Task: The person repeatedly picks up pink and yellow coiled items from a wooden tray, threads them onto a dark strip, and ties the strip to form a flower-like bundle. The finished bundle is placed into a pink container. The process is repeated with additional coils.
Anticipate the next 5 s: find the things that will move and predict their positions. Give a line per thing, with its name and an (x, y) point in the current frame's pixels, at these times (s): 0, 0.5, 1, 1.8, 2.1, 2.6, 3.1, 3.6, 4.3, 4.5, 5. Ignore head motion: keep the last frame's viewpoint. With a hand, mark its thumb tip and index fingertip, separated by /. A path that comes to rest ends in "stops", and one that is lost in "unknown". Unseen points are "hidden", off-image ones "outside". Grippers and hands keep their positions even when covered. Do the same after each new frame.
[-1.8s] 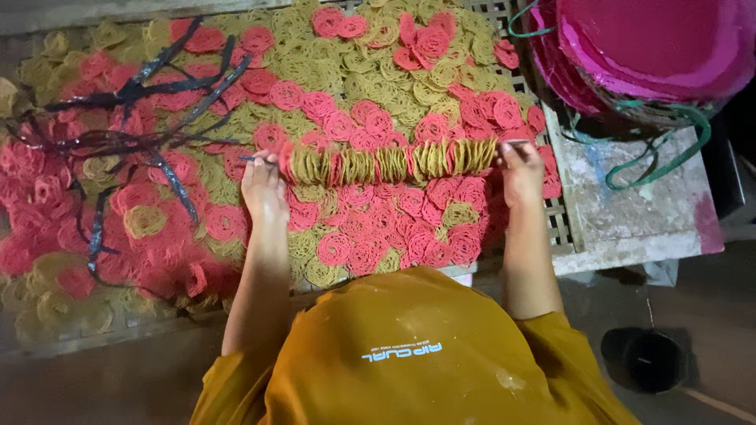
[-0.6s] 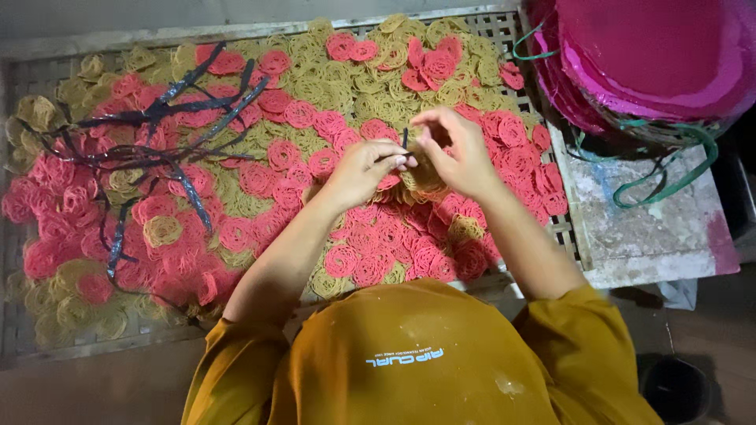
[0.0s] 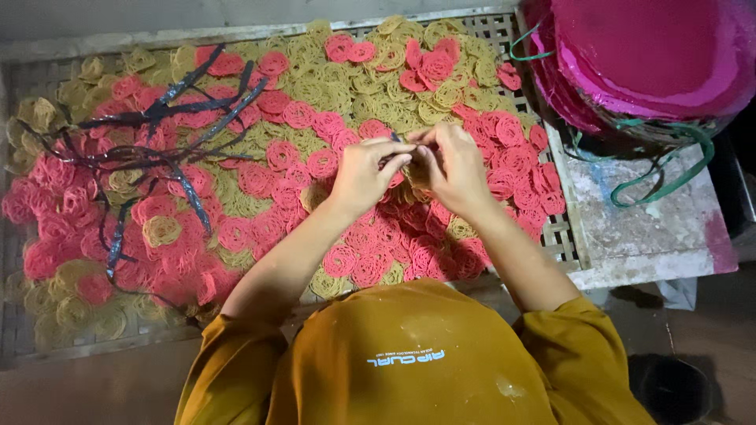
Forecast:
bundle of pink and yellow coils: (413, 175) (403, 187) (385, 188) (388, 183) (394, 190) (395, 205) (395, 198) (396, 214) (400, 205) (398, 211) (410, 193)
left hand: (405, 161)/(409, 148) (385, 173)/(398, 164) (411, 157)/(420, 156) (363, 153)/(353, 140) (374, 168)/(361, 168) (396, 192)/(389, 184) (382, 181)/(382, 174) (391, 204)/(393, 193) (401, 190)/(407, 182) (402, 194)/(410, 176) (419, 171)/(424, 164)
right hand: (424, 149)/(427, 145) (407, 176)/(407, 155) (400, 169)/(405, 167) (408, 166)/(411, 168) (421, 178)/(424, 184) (419, 199)/(420, 194) (413, 184)/(413, 185) (407, 194)/(409, 195) (416, 178)/(418, 160) (408, 187)/(409, 179) (437, 165)/(438, 165)

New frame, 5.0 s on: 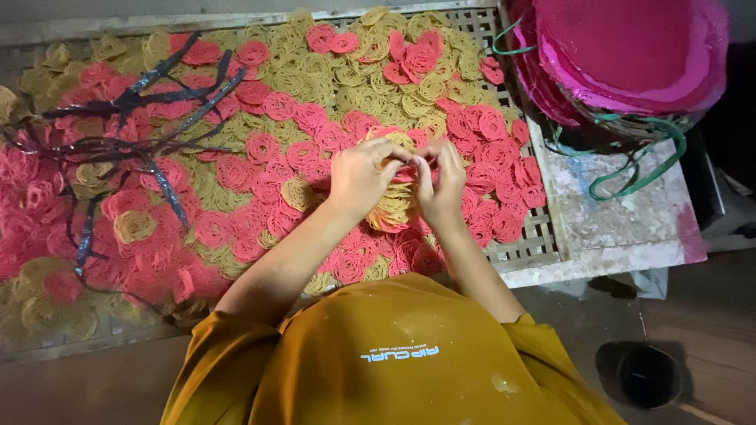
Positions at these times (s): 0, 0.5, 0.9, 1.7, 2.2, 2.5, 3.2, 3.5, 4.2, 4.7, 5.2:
bundle of pink and yellow coils: (392, 185) (376, 191) (366, 189) (373, 178) (367, 185) (346, 174) (343, 158) (342, 157) (406, 213) (459, 180) (516, 167)
left hand: (402, 163)/(406, 156) (373, 174)/(379, 167) (368, 162)/(374, 157) (349, 148)/(380, 157) (336, 160)/(353, 167) (305, 160)/(337, 157) (288, 141)/(335, 129) (301, 147)/(339, 143) (380, 169)/(428, 181) (503, 175)/(484, 162) (464, 165)/(458, 155)
right hand: (419, 158)/(420, 157) (392, 174)/(395, 164) (369, 173)/(377, 168) (393, 169)/(393, 162) (398, 172)/(400, 175) (380, 202)/(384, 179) (383, 193)/(388, 158) (377, 190)/(377, 181) (485, 184)/(483, 165) (535, 175)/(483, 170) (641, 137)/(572, 134)

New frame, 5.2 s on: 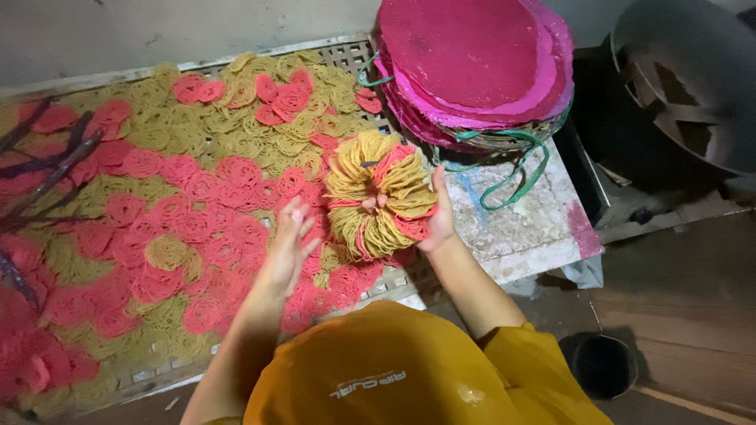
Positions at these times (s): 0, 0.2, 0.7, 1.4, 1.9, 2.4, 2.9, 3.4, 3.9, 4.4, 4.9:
bundle of pink and yellow coils: (379, 196) (425, 130) (477, 57) (441, 76) stops
dark plastic strip: outside outside outside outside outside outside outside (130, 261) (174, 273) (189, 259) (203, 245)
left hand: (292, 210)/(300, 197) (292, 208)/(306, 198) (271, 227)/(276, 216) (128, 229)/(114, 218) outside outside outside (90, 263)/(78, 257) (146, 256)/(139, 247) (187, 242)/(185, 237) (185, 242)/(180, 238)
right hand: (447, 163)/(384, 168) (517, 101)/(447, 89) (424, 108)/(453, 59) (291, 255)/(290, 220) (215, 273)/(208, 257) (229, 267)/(222, 252) (131, 264)/(115, 247) (127, 271)/(126, 269) (148, 244)/(143, 238) (191, 249)/(194, 240) (206, 241)/(210, 238)

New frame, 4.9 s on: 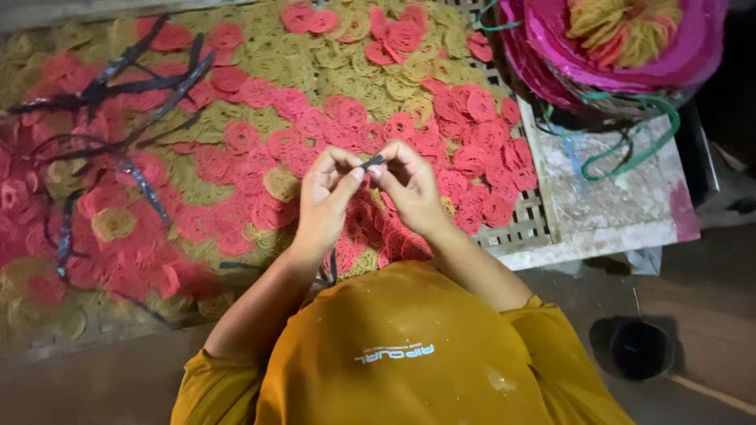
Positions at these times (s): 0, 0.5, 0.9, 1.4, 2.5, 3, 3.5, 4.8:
dark plastic strip: (360, 177) (350, 198) (357, 200) (363, 196) (340, 153) (351, 180) (367, 175) (348, 162)
left hand: (360, 170)/(356, 166) (354, 178)/(349, 164) (359, 183)/(357, 173) (354, 178)/(352, 175) (306, 162)/(307, 165) (343, 188)/(346, 154) (336, 194)/(358, 194) (337, 175)/(334, 174)
right hand: (374, 172)/(378, 170) (362, 176)/(364, 172) (366, 181)/(368, 174) (363, 179)/(366, 175) (382, 121)/(385, 124) (383, 130)/(388, 127) (398, 125)/(405, 117) (344, 178)/(346, 166)

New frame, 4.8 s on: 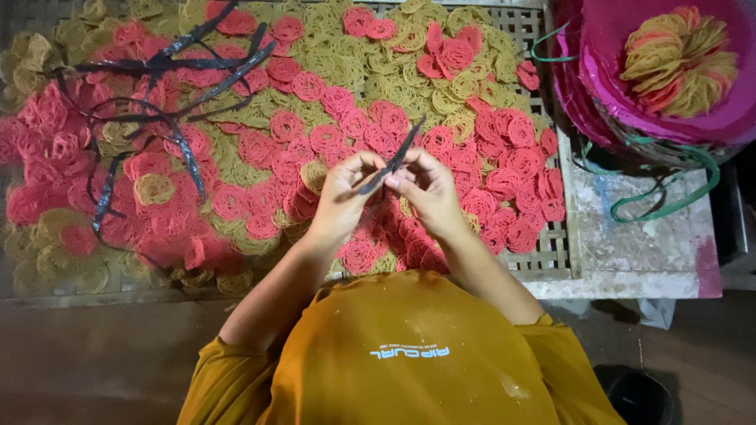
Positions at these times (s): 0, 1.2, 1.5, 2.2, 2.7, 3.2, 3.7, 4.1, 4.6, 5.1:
dark plastic strip: (393, 165) (621, 186) (478, 153) (492, 216) (524, 198) (529, 202) (473, 229) (467, 226) (472, 226) (478, 233)
yellow coil: hidden hidden hidden hidden (458, 82) (447, 104) (348, 166) (366, 178) (381, 187) (395, 196)
right hand: (393, 180)/(396, 169) (751, 143)/outside (486, 170)/(487, 173) (437, 196)/(437, 189) (481, 190)/(481, 192) (485, 192)/(484, 192) (406, 192)/(406, 192) (389, 190)/(393, 187) (393, 197)/(396, 192) (407, 200)/(403, 202)

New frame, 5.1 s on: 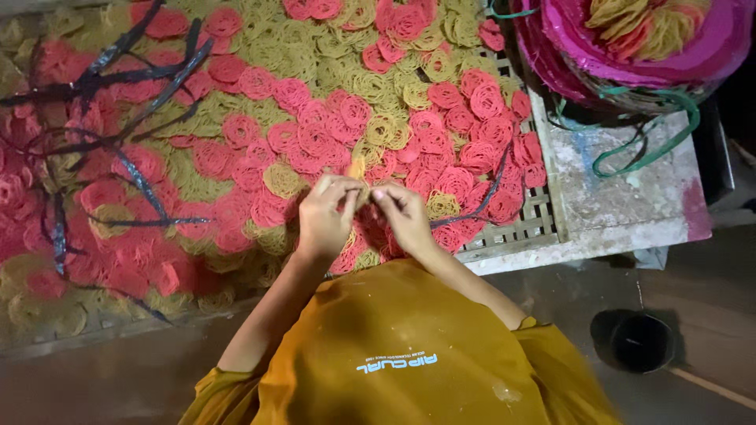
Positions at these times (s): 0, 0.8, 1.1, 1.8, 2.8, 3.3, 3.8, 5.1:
dark plastic strip: (451, 220) (464, 202) (459, 193) (454, 188) (481, 179) (482, 176) (481, 181) (460, 188)
yellow coil: (359, 195) (401, 185) (396, 191) (394, 199) (409, 186) (408, 186) (404, 189) (381, 190)
yellow coil: (370, 153) (365, 153) (358, 169) (373, 179) hidden hidden hidden hidden
yellow coil: (384, 130) (384, 130) (384, 130) (384, 130) (384, 130) (388, 123) (353, 139) (311, 145)
left hand: (356, 191)/(360, 186) (366, 172)/(354, 142) (347, 177)/(348, 167) (367, 185)/(371, 163) (393, 133)/(405, 100) (382, 138)/(384, 94) (366, 143)/(351, 113) (298, 147)/(305, 127)
right hand: (372, 196)/(370, 198) (409, 160)/(401, 165) (389, 182)/(386, 174) (381, 182)/(383, 174) (434, 150)/(431, 152) (409, 157)/(408, 153) (405, 165)/(403, 161) (381, 165)/(370, 149)

